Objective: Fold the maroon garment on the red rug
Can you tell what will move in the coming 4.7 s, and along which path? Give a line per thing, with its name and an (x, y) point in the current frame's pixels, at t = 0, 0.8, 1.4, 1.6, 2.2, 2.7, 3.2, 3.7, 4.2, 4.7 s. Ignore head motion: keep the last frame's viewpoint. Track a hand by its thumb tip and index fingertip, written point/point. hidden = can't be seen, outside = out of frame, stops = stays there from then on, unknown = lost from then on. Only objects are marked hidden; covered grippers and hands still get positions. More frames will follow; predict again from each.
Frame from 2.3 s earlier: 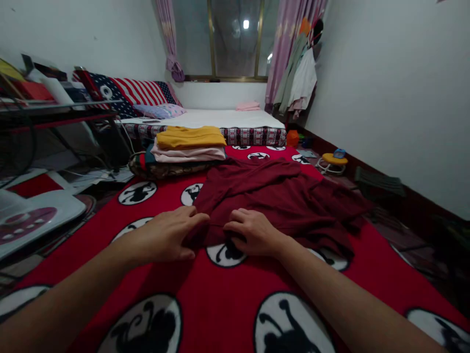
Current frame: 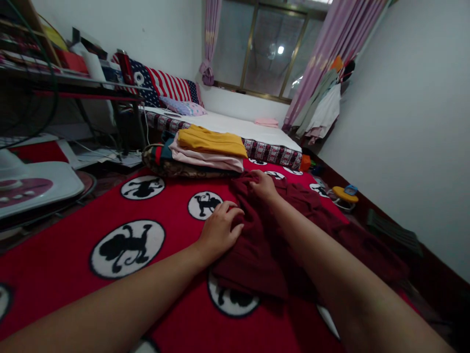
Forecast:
maroon sweatshirt: (294, 235) (290, 235) (283, 238) (284, 238) (299, 234) (301, 241) (291, 253) (291, 253) (294, 258) (289, 251)
left hand: (242, 224)/(247, 217) (242, 227)/(243, 214) (243, 228)/(244, 206) (242, 225)/(242, 205) (244, 217)/(237, 204) (231, 227)/(235, 223) (270, 253)/(265, 227) (270, 257)/(272, 231) (256, 229)/(260, 232) (234, 187)/(243, 177)
right hand: (253, 182)/(249, 173) (271, 176)/(270, 168) (257, 168)/(255, 164) (254, 176)/(253, 169) (267, 278)/(251, 252) (270, 287)/(251, 266) (293, 212)/(301, 198) (356, 211)/(366, 208) (259, 225)/(255, 220) (256, 230)/(251, 227)

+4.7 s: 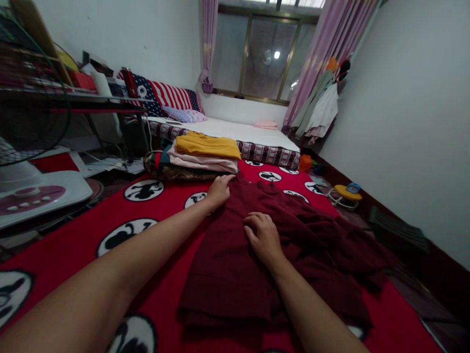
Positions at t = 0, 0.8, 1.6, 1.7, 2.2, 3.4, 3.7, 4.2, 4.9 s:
left hand: (228, 187)/(237, 177) (229, 199)/(236, 197) (248, 206)/(246, 197) (246, 205)/(243, 196) (234, 201)/(229, 198) (221, 193)/(218, 190) (221, 198)/(220, 194) (217, 184)/(223, 181) (220, 176)/(223, 175)
right hand: (247, 226)/(243, 223) (247, 226)/(243, 224) (253, 222)/(248, 216) (260, 219)/(256, 212) (237, 269)/(239, 259) (190, 315)/(203, 289) (208, 300)/(201, 297) (200, 271)/(199, 250) (200, 271)/(198, 251)

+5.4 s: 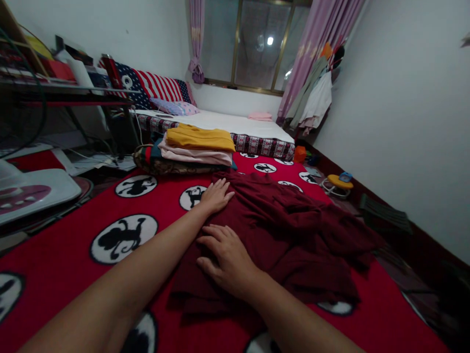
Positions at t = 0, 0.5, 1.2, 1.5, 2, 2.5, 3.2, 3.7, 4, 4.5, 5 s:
left hand: (233, 193)/(229, 183) (234, 193)/(230, 183) (236, 194)/(230, 181) (236, 193)/(230, 180) (231, 192)/(224, 180) (228, 191)/(224, 181) (232, 191)/(224, 182) (231, 192)/(225, 182) (224, 181)/(220, 172) (179, 166)/(188, 165) (222, 192)/(213, 179)
right hand: (198, 261)/(194, 244) (288, 209)/(295, 204) (278, 188)/(273, 185) (258, 187)/(258, 185) (255, 182)/(257, 178) (235, 192)/(233, 187) (246, 252)/(251, 254) (329, 203)/(335, 210) (359, 173)/(346, 178) (271, 191)/(267, 196) (275, 193)/(270, 204)

